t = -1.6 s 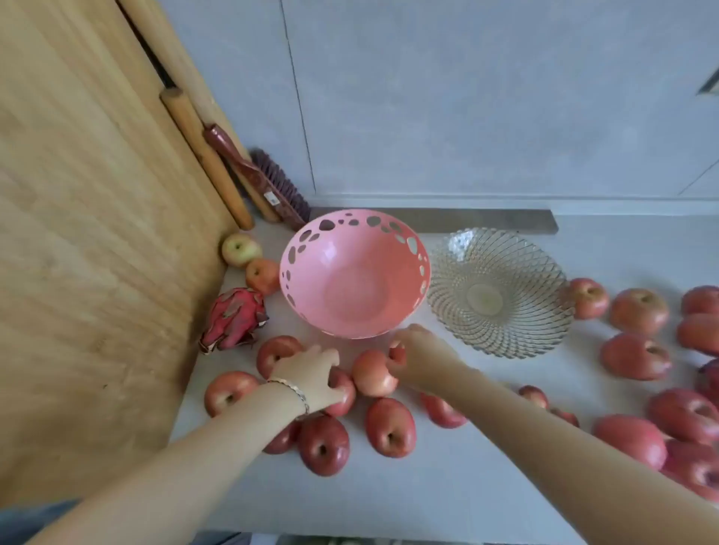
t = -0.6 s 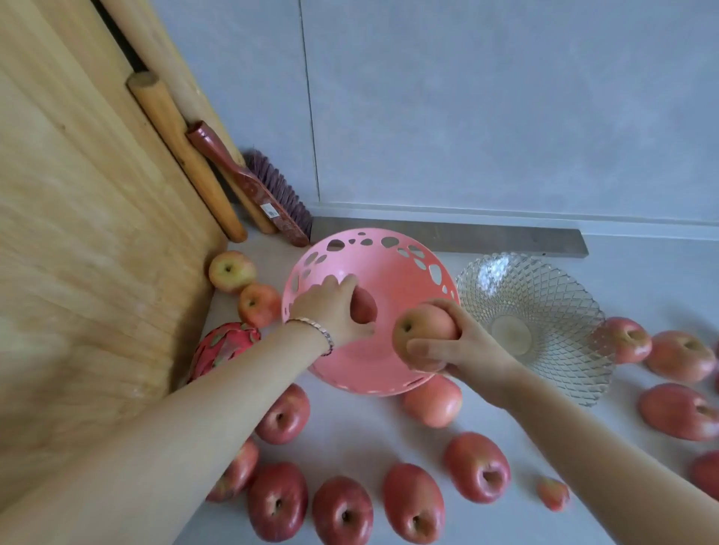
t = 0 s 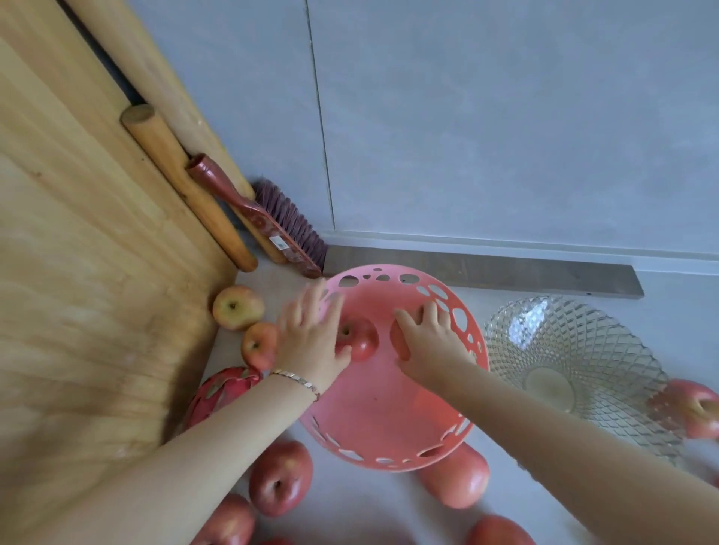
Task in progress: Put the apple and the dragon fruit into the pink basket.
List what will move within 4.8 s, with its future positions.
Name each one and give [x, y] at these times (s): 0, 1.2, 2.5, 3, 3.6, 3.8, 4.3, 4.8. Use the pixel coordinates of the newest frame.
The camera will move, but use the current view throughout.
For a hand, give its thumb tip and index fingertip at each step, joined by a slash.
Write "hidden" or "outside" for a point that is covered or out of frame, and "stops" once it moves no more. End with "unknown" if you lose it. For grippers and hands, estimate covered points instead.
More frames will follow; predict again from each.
orange-red apple: [403, 338] [410, 385] stops
pinkish-red apple: [455, 474] [455, 474] [366, 436] [372, 453] [357, 440] stops
red apple: [500, 533] [500, 533] [500, 533] [500, 533] [510, 481] [418, 437] [408, 437] [408, 449]
left hand: [343, 368]/[336, 311] [293, 422]/[281, 385] [307, 463]/[316, 402] [374, 485]/[378, 440] [359, 475]/[352, 429] [366, 479]/[357, 427] [375, 467]/[366, 405] [362, 417]/[356, 363]
right hand: [399, 357]/[394, 309] [456, 513]/[496, 463] [329, 470]/[361, 407] outside/[514, 498] [486, 540]/[532, 452] [409, 504]/[422, 407] [394, 484]/[429, 399] [403, 405]/[407, 361]

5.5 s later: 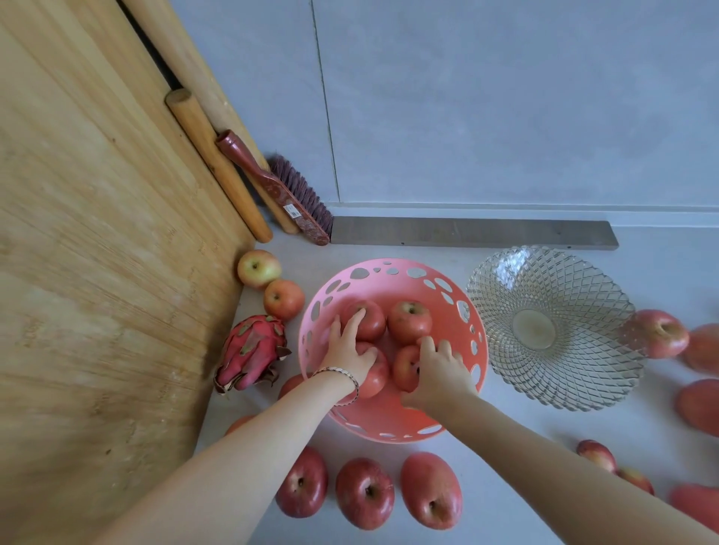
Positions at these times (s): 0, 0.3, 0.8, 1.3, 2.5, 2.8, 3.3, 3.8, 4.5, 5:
red apple: [430, 490] [430, 490] [430, 490] [453, 487] [386, 283] stops
dark red apple: [365, 492] [365, 492] [365, 492] [365, 492] [365, 492] [361, 503] [391, 413] [334, 333] [365, 300] [344, 288]
dark red apple: [302, 483] [302, 483] [302, 483] [302, 483] [302, 483] [302, 483] [318, 490] [286, 342] [329, 345] [336, 340]
left hand: [371, 348]/[362, 307] [373, 348]/[358, 308] [373, 435]/[381, 409] [332, 384]/[311, 340] [305, 359]/[305, 327] [310, 438]/[313, 414] [307, 524]/[326, 462] [314, 350]/[271, 311] [362, 301]/[325, 264] [355, 358]/[337, 314]
right hand: [401, 397]/[419, 350] [403, 400]/[416, 347] [424, 496]/[431, 461] [445, 522]/[439, 443] [351, 494]/[345, 469] [383, 527]/[341, 471] [382, 457]/[385, 373] [322, 369]/[334, 310] [355, 335]/[356, 265] [334, 315]/[335, 263]

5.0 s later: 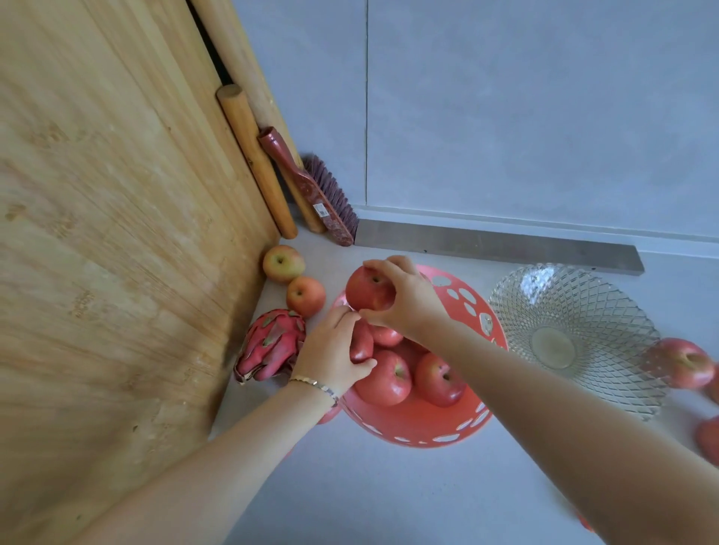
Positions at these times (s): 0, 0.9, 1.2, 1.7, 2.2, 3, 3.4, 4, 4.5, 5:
dark red apple: [371, 290] [363, 299] stops
red apple: [330, 412] [330, 412] [330, 412] [330, 412] [366, 408] [410, 403] [427, 402] [451, 386] [475, 369] [379, 388]
large red-yellow apple: hidden hidden hidden [279, 431] [241, 435] [345, 384] [390, 409] [398, 404] [421, 411] [421, 412]
left hand: [376, 360]/[360, 314] [369, 360]/[354, 313] [370, 361]/[356, 316] [293, 429]/[274, 394] [270, 445]/[241, 396] [369, 411]/[342, 341] [386, 435]/[404, 365] [413, 434]/[408, 359] [421, 440]/[419, 369] [399, 421]/[393, 362]
right hand: [359, 315]/[363, 265] [370, 320]/[357, 283] [369, 320]/[356, 285] [327, 397]/[315, 385] [319, 416]/[298, 397] [392, 433]/[402, 371] [411, 441]/[419, 375] [429, 408]/[452, 354] [450, 391]/[471, 333] [357, 432]/[373, 329]

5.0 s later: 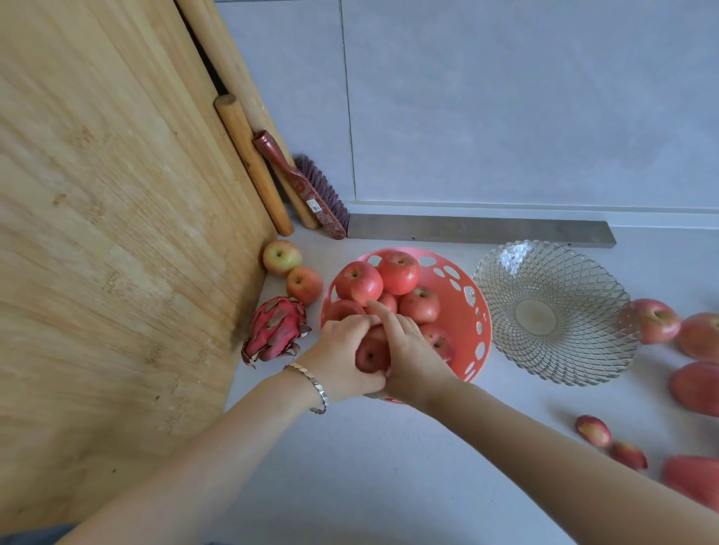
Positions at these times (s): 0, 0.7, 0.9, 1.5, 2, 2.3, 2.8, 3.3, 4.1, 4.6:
red apple: [374, 351] [392, 327] [426, 317] [451, 305] [458, 303] stops
large red-yellow apple: [414, 374] [414, 377] [414, 377] [414, 377] [414, 377] [414, 377] [404, 371] [423, 360] [427, 363] [435, 366]
orange-yellow apple: [304, 284] [304, 284] [304, 284] [304, 284] [312, 283] [308, 254] [365, 321] [378, 363] [390, 370] [378, 367]
left hand: [391, 374]/[385, 329] [415, 355]/[388, 279] [441, 330]/[399, 251] [337, 293]/[330, 265] [320, 296]/[306, 270] [323, 265]/[305, 239] [383, 352]/[379, 295] [401, 397]/[380, 346] [400, 398]/[404, 352] [306, 268]/[297, 241]
right hand: [357, 391]/[366, 300] [380, 386]/[395, 291] [414, 353]/[417, 291] [435, 310]/[455, 281] [347, 269]/[338, 259] [353, 265]/[342, 251] [389, 396]/[387, 340] [401, 395]/[405, 335] [415, 393]/[410, 339] [379, 315]/[378, 295]

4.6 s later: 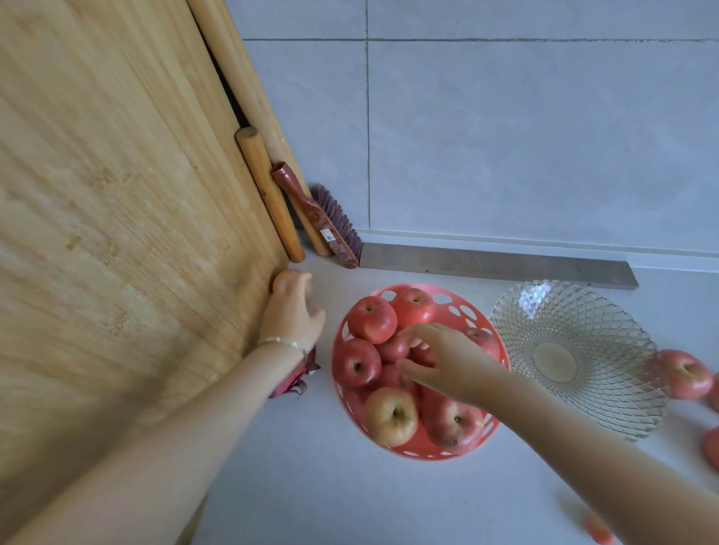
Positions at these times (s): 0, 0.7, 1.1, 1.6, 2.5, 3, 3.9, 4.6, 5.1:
red apple: [482, 345] [482, 345] [466, 351] [478, 356] [464, 323] stops
yellow-green apple: [294, 285] [314, 277] [386, 288] [500, 339] [515, 368] [473, 372] [479, 371] stops
dragon fruit: [294, 375] [294, 375] [294, 375] [294, 375] [294, 375] [294, 375] [305, 351] [364, 312] [433, 333]
left hand: [318, 304]/[311, 274] [335, 281]/[308, 253] [419, 297]/[390, 252] [492, 315]/[481, 302] [462, 347]/[472, 298] [457, 343]/[474, 302] [319, 343]/[293, 304] [370, 356]/[369, 252] [403, 347]/[472, 303]
right hand: [394, 361]/[392, 338] [441, 329]/[440, 303] [460, 381]/[458, 320] [492, 360]/[500, 302] [501, 391]/[518, 336] [472, 392]/[468, 331] [443, 370]/[427, 323] [449, 359]/[449, 291] [402, 372]/[397, 319]

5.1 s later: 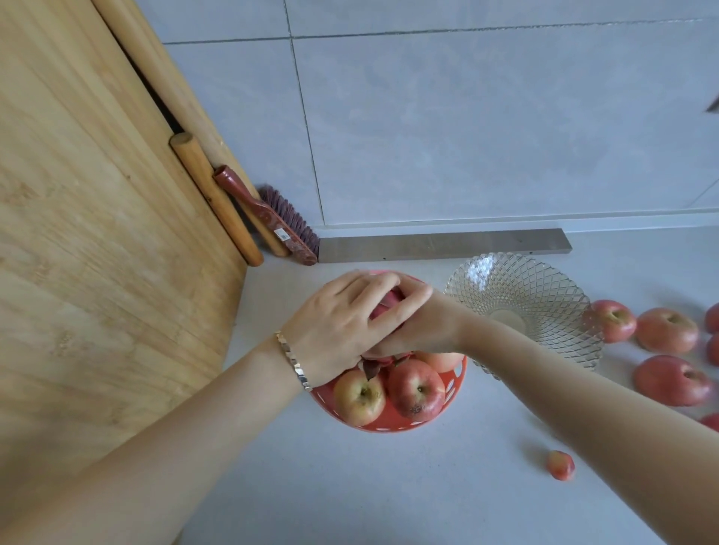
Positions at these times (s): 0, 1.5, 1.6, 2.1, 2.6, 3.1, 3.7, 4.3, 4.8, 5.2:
dragon fruit: [384, 311] [377, 337] stops
small red-yellow fruit: [571, 432] [571, 432] [571, 433] [534, 424] [491, 441] [418, 430] [377, 419] [438, 317] [420, 313] [418, 314]
small dark red fruit: [604, 459] [604, 459] [604, 459] [604, 459] [566, 427] [521, 390] [455, 377] stops
small red-yellow fruit: [561, 464] [561, 464] [561, 463] [540, 458] [484, 478] [407, 468] [367, 458] [361, 368] [359, 358] [347, 361]
left hand: [359, 329]/[415, 278] [507, 445]/[505, 446] [496, 442]/[499, 439] [499, 416]/[513, 428] [481, 404]/[499, 427] [414, 391]/[432, 415] [376, 383]/[390, 402] [374, 369]/[371, 339] [373, 373]/[368, 342] [361, 368]/[347, 357]
right hand: [359, 351]/[351, 304] [541, 485]/[552, 443] [551, 502]/[566, 466] [502, 458]/[516, 433] [578, 450]/[575, 414] [509, 399]/[512, 379] [457, 396]/[454, 375] [420, 332]/[420, 302] [418, 329]/[413, 293] [446, 337]/[441, 302]

